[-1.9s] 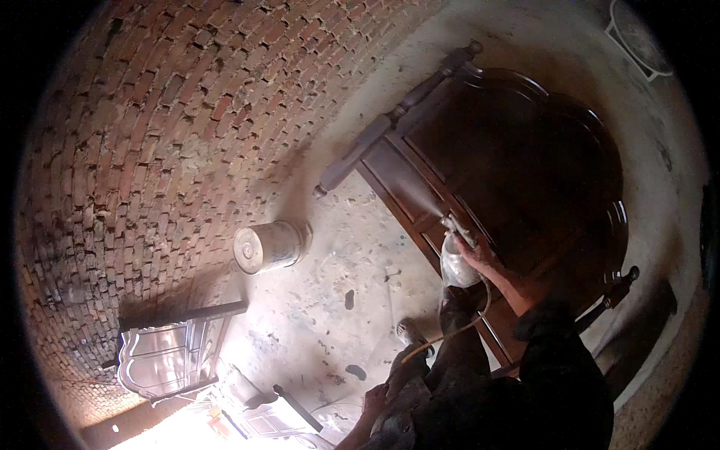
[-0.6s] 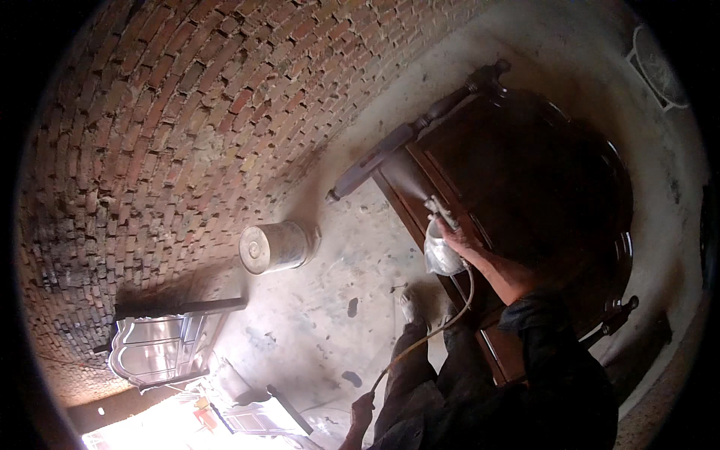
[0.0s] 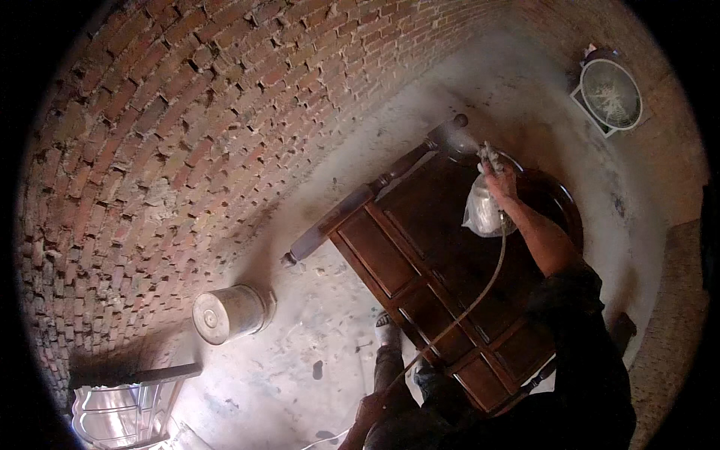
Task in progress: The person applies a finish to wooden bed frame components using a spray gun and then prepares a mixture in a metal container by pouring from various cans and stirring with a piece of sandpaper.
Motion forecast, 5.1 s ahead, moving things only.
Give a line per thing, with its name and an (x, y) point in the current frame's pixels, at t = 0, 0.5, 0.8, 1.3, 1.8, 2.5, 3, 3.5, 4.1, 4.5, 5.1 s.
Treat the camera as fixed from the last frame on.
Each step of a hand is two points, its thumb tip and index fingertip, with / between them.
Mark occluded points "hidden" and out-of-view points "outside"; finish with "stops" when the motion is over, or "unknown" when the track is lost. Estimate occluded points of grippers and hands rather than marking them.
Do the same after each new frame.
metal spray gun: (491, 160) (420, 215) (352, 275) (352, 298) (304, 279) (355, 341) (288, 349) (299, 341) (272, 338) (295, 325) (392, 422)
metal spray gun cup: (487, 207) (422, 259) (366, 308) (365, 325) (334, 318) (392, 363) hidden hidden hidden hidden hidden
translucent plastic bag: (485, 214) (422, 266) (367, 312) (367, 329) (338, 322) (396, 366) (333, 365) (313, 376) (278, 366) (294, 354) (381, 427)
air hose: (456, 323) (422, 355) (397, 376) (385, 383) (402, 377) (409, 410) (358, 422) (339, 427) (324, 411) (320, 410) (328, 431)
left hand: (384, 401)/(387, 393) (370, 410)/(372, 408) (368, 435)/(370, 436) (364, 436)/(366, 436) (371, 435)/(374, 433) outside/(391, 448) outside outside outside outside outside
right hand: (485, 161)/(492, 153) (412, 221)/(416, 209) (344, 285)/(355, 270) (351, 308)/(354, 295) (300, 290)/(300, 275) (353, 351)/(348, 330) (290, 357)/(287, 340) (295, 346)/(296, 331) (270, 341)/(267, 327) (291, 330)/(297, 320) (384, 425)/(397, 420)

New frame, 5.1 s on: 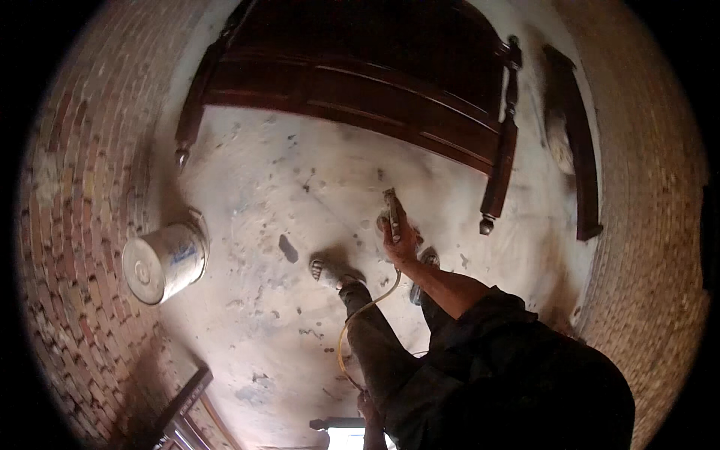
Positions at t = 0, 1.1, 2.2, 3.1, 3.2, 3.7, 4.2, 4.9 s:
metal spray gun: (393, 211) (371, 185) (502, 415) (546, 436) (546, 435) (547, 420) (572, 388) (529, 441)
metal spray gun cup: hidden (371, 222) (508, 403) (529, 443) (528, 443) (525, 428) (554, 398) (521, 444)
translucent plastic bag: (387, 229) (368, 228) (507, 403) (524, 446) (523, 446) (520, 430) (549, 401) (518, 445)
air hose: (353, 316) (381, 312) (540, 400) (564, 406) (563, 406) (480, 353) (453, 396) outside
left hand: (364, 390)/(368, 388) (415, 390)/(411, 388) (514, 414)/(498, 401) (549, 439)/(543, 436) (549, 438)/(544, 435) (551, 421)/(545, 418) (573, 390)/(569, 387) (532, 441)/(529, 437)
right hand: (387, 223)/(395, 204) (364, 193)/(366, 171) (517, 392)/(506, 417) (547, 421)/(550, 412) (547, 421)/(551, 412) (446, 359)/(434, 357) (449, 366)/(441, 360) (467, 387)/(464, 380)

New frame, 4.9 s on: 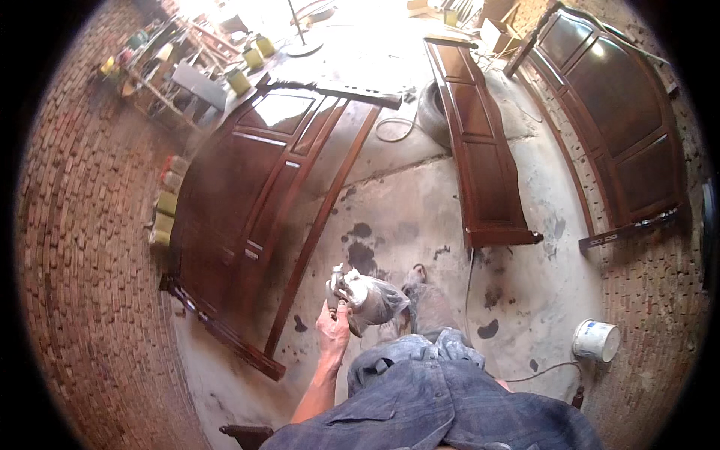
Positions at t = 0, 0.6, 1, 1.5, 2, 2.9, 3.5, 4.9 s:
metal spray gun: (336, 290) (343, 130) (368, 58) outside (361, 3) outside outside (238, 24)
metal spray gun cup: (371, 299) (380, 134) (397, 66) outside (380, 6) outside outside (244, 19)
translucent plastic bag: (382, 301) (392, 127) (406, 62) outside (385, 5) outside outside (244, 17)
left hand: (342, 302)/(342, 301) (350, 134)/(351, 137) (371, 60)/(373, 65) outside (365, 3)/(364, 6) outside outside (241, 20)/(240, 23)
right hand: (486, 376)/(485, 378) (474, 166)/(471, 168) (482, 229)/(481, 236) (497, 142)/(495, 151) (477, 126)/(476, 129) outside/(355, 1) outside (251, 17)/(253, 19)

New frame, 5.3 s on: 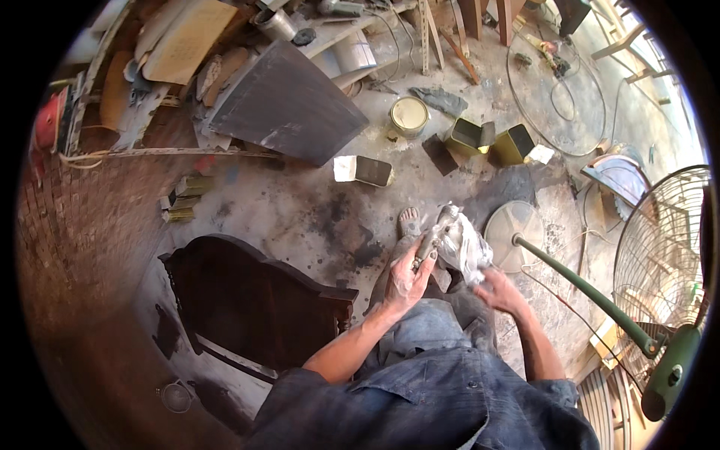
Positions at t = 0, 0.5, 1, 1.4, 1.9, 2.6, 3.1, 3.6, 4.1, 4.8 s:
metal spray gun: (432, 238) (449, 204) (464, 181) (455, 154) (440, 149) (412, 147) (432, 163) (462, 159) (471, 170) (491, 183)
metal spray gun cup: (459, 245) (459, 205) (475, 184) (469, 165) (460, 166) (444, 164) (440, 169) (458, 169) stops
translucent plastic bag: (466, 250) (460, 221) (470, 193) (470, 172) (460, 182) (465, 194) (459, 191) stops
left hand: (431, 258)/(427, 237) (439, 214)/(446, 199) (451, 183)/(462, 174) (450, 162)/(452, 148) (436, 155)/(435, 142) (406, 156)/(407, 141) (427, 172)/(426, 160) (458, 167)/(463, 154) (468, 180)/(473, 164) (452, 157)/(467, 159)
right hand: (477, 284)/(482, 267) (467, 198)/(466, 195) (466, 171)/(466, 167) (475, 174)/(478, 158) (469, 193)/(466, 187) (478, 195)/(479, 193) (459, 188)/(458, 167) (483, 189)/(481, 161) (460, 182)/(464, 171) (461, 176)/(476, 153)

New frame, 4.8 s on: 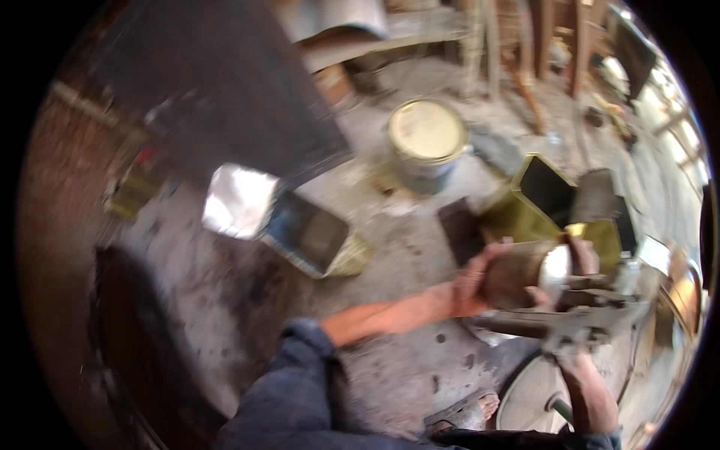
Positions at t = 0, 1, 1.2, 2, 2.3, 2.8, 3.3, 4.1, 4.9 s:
metal spray gun: (591, 315) (585, 305) (585, 318) (570, 371) (623, 387) (624, 342) (543, 302) (547, 296) (547, 296)
metal spray gun cup: (523, 276) (514, 253) (515, 264) (500, 313) (484, 308) (433, 287) (433, 279) (428, 284) (445, 277)
dark sandpaper-like sheet: (461, 228) (461, 228) (461, 228) (461, 228) (461, 228) (461, 228) (461, 228) (455, 225) (475, 254)
left hand: (505, 238)/(533, 250) (468, 222)/(499, 219) (473, 231)/(505, 228) (493, 273)/(521, 291) (465, 265)/(496, 283) (422, 265)/(449, 271) (411, 262)/(433, 268) (403, 267)/(418, 277) (410, 270)/(416, 274)
right hand: (529, 289)/(570, 231) (505, 269)/(551, 189) (526, 264)/(558, 202) (508, 349)/(532, 281) (529, 356)/(559, 289) (572, 319)/(589, 269) (555, 320)/(564, 302) (474, 247)/(480, 237) (497, 244)/(496, 235)

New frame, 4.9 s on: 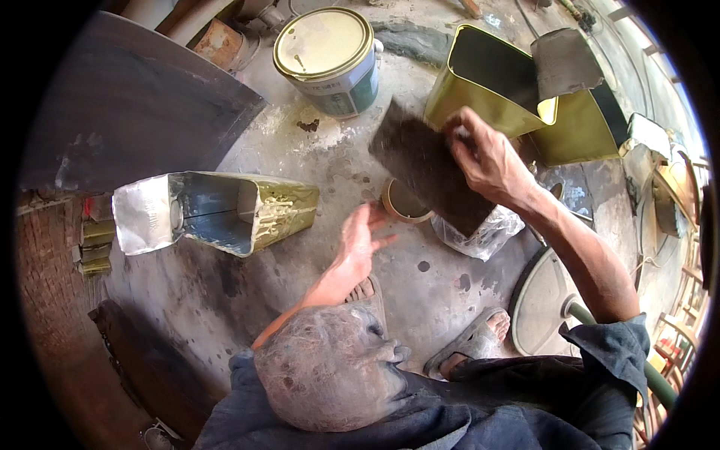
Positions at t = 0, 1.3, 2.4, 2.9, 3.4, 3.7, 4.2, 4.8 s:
dark sandpaper-like sheet: (430, 166) (420, 194) (418, 186) (419, 187) (442, 203) stops
gold rectangular tin with silver flap: (238, 211) (238, 211) (238, 211) (238, 211) (238, 211) (242, 205) (258, 217) (290, 214)
left hand: (364, 201)/(375, 203) (396, 188)/(379, 167) (398, 187)/(391, 179) (396, 185)/(387, 171) (382, 196)/(368, 177) (238, 246)/(227, 225) (246, 257)/(240, 231) (286, 270)/(273, 239)
right hand: (457, 147)/(453, 136) (423, 238)/(416, 198) (429, 229)/(412, 194) (426, 229)/(410, 194) (491, 264)/(474, 249) (472, 324)/(455, 319) (466, 325)/(458, 316) (488, 370)/(490, 375)

